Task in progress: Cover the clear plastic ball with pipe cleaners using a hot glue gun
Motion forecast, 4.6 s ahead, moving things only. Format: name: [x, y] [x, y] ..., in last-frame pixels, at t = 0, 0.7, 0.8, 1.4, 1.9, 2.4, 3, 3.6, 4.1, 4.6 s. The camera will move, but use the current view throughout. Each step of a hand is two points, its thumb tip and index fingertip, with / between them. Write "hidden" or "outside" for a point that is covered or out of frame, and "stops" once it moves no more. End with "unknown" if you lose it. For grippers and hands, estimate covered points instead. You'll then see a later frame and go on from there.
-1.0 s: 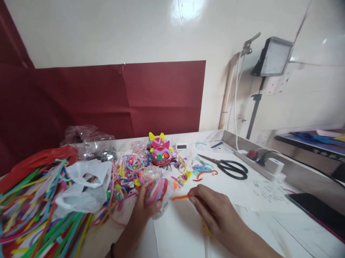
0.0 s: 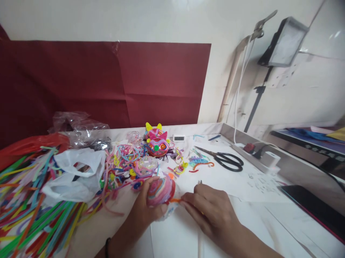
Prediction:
plastic ball covered in colorful pipe cleaner stripes: [162, 194] [163, 195] [163, 195] [163, 196] [162, 196] [162, 198] [162, 199] [163, 202] [163, 204] [165, 206]
orange pipe cleaner: [178, 201] [177, 202] [177, 202] [177, 202] [176, 204] [177, 207] [185, 202] [187, 200] [187, 200] [192, 198]
left hand: [164, 205]/[160, 180] [164, 206]/[160, 181] [164, 206]/[160, 182] [166, 206]/[160, 182] [167, 207]/[160, 183] [165, 209]/[160, 183] [163, 211]/[160, 181] [161, 214]/[159, 181] [164, 218]/[160, 183] [166, 222]/[162, 184]
right hand: [186, 200]/[183, 203] [186, 201]/[183, 205] [186, 201]/[183, 204] [185, 201]/[183, 207] [183, 203]/[182, 211] [180, 205]/[179, 212] [184, 204]/[186, 211] [184, 202]/[186, 209] [185, 202]/[187, 208] [185, 204]/[187, 206]

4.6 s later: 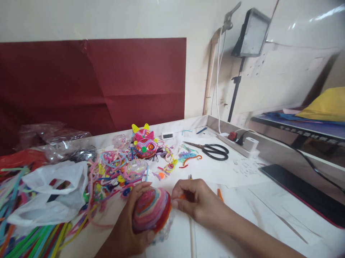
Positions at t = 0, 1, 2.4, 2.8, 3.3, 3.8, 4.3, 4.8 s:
plastic ball covered in colorful pipe cleaner stripes: [153, 211] [154, 219] [155, 231] [154, 238] [152, 230] [157, 222] [161, 216] [162, 216]
orange pipe cleaner: [179, 197] [174, 204] [178, 215] [178, 218] [173, 206] [173, 199] [175, 201] [170, 191]
left hand: [154, 228]/[149, 188] [151, 244]/[150, 191] [143, 204]/[150, 193] outside/[147, 194] outside/[153, 199] outside/[153, 196] [157, 254]/[154, 197] [159, 253]/[155, 192]
right hand: [173, 205]/[175, 206] [168, 211]/[179, 207] [174, 218]/[176, 207] [173, 219]/[178, 209] [170, 205]/[175, 198] [172, 196]/[177, 189] [173, 190]/[178, 183] [172, 189]/[178, 186]

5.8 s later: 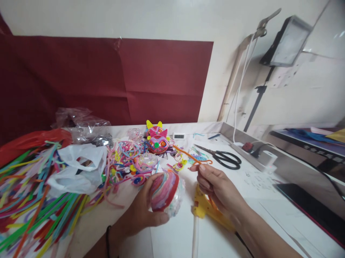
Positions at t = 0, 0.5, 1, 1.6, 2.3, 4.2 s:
plastic ball covered in colorful pipe cleaner stripes: [167, 192] [163, 189] [163, 188] [155, 179] [151, 175] hidden
orange pipe cleaner: [196, 163] [195, 179] [194, 190] [185, 214] [177, 200] [159, 192]
left hand: [167, 221]/[162, 177] [168, 206]/[162, 176] [168, 204]/[161, 177] [161, 190]/[152, 170] [158, 181]/[149, 165] unknown
right hand: [199, 165]/[192, 173] [196, 178]/[194, 182] [191, 192]/[189, 197] [180, 218]/[179, 223] [209, 200]/[202, 202] [173, 160]/[174, 155]

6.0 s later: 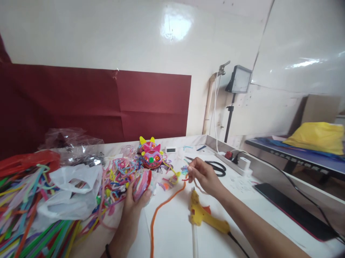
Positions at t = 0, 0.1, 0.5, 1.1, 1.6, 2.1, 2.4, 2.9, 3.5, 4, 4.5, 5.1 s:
plastic ball covered in colorful pipe cleaner stripes: hidden hidden [156, 200] [155, 199] [148, 194] [143, 191] [144, 191] [145, 189] [141, 186] [155, 193] [155, 199] [157, 202]
cream pipe cleaner: [193, 179] [193, 181] [177, 189] [181, 201] [186, 198] [191, 200] [196, 191] [200, 184] [204, 200] [213, 193] [200, 213] [180, 207]
right hand: [187, 166]/[191, 171] [186, 170]/[191, 175] [174, 188]/[179, 191] [176, 202]/[178, 204] [186, 201]/[191, 206] [192, 200]/[196, 204] [196, 189]/[200, 196] [208, 183]/[206, 188] [224, 200]/[211, 203] [221, 189]/[217, 195] [232, 208]/[228, 217] [189, 203]/[189, 216]

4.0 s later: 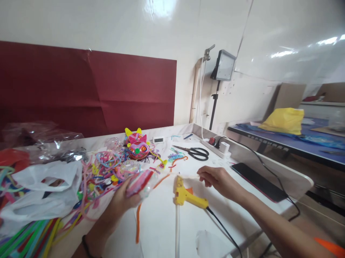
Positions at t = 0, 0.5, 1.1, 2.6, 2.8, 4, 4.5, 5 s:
plastic ball covered in colorful pipe cleaner stripes: [140, 183] [142, 188] [143, 192] stops
cream pipe cleaner: [194, 177] [182, 196] [162, 194] outside outside outside outside outside
left hand: [140, 193]/[141, 175] [148, 196]/[139, 175] [150, 204]/[157, 198] [124, 241]/[118, 256] [113, 229]/[108, 243] [96, 252]/outside outside outside
right hand: [201, 172]/[198, 178] [209, 188]/[205, 196] [170, 189]/[170, 200] unknown

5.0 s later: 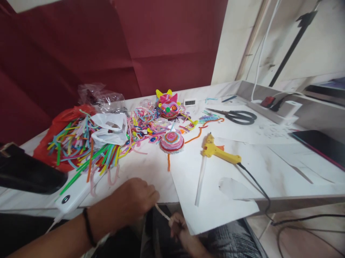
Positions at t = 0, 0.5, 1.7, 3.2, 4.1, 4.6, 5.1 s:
cream pipe cleaner: [162, 213] [153, 180] [174, 175] [209, 148] [248, 126] [225, 128] [225, 128]
left hand: [148, 195]/[150, 203] [140, 145]/[142, 151] [160, 134]/[152, 144] [171, 132]/[169, 139] [173, 136]/[167, 125] [172, 147]/[166, 130] [171, 149]/[170, 131]

